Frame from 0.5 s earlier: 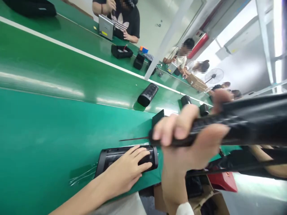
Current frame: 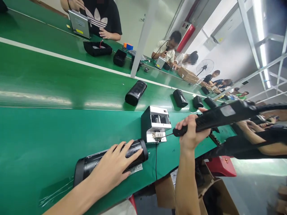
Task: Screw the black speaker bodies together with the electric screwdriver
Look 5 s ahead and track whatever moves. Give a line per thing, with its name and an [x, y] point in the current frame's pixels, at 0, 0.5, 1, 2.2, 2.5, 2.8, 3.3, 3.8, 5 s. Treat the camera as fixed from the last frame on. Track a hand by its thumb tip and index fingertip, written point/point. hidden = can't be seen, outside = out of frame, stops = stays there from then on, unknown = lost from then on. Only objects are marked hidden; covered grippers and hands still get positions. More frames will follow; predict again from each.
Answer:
black electric screwdriver: [213, 118] [229, 141] hidden [225, 145] [225, 181] [220, 186] [200, 170] [198, 173] [188, 196]
left hand: [125, 167]/[139, 151] [128, 167]/[140, 151] [132, 168]/[140, 151] [132, 169]/[140, 152] [132, 168]/[140, 152] [132, 168]/[140, 151] [132, 170]/[141, 153] [129, 168]/[140, 153] [125, 167]/[135, 150]
right hand: [188, 115]/[196, 112] [198, 134]/[206, 128] unknown

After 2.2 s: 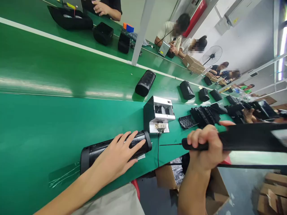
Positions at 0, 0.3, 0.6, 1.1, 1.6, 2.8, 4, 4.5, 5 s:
black electric screwdriver: [235, 138] [239, 176] [235, 182] [207, 163] [205, 166] [207, 198] [159, 176] [237, 151] [202, 113]
left hand: [134, 158]/[142, 142] [134, 158]/[142, 143] [134, 157]/[142, 142] [134, 159]/[143, 144] [131, 157]/[142, 144] [127, 156]/[136, 140] [130, 160]/[137, 144] [127, 155]/[136, 141] [126, 157]/[138, 143]
right hand: [203, 129]/[215, 125] [227, 166]/[243, 154] [220, 173]/[237, 161] [163, 149]/[176, 146] [166, 155]/[179, 145] unknown

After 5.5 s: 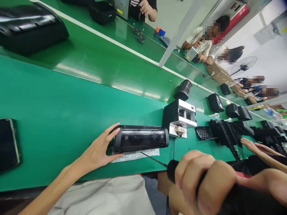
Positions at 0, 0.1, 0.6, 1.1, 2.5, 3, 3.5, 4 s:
black electric screwdriver: [231, 181] [228, 196] [200, 186] [180, 167] [283, 139] [275, 153] [240, 171] hidden

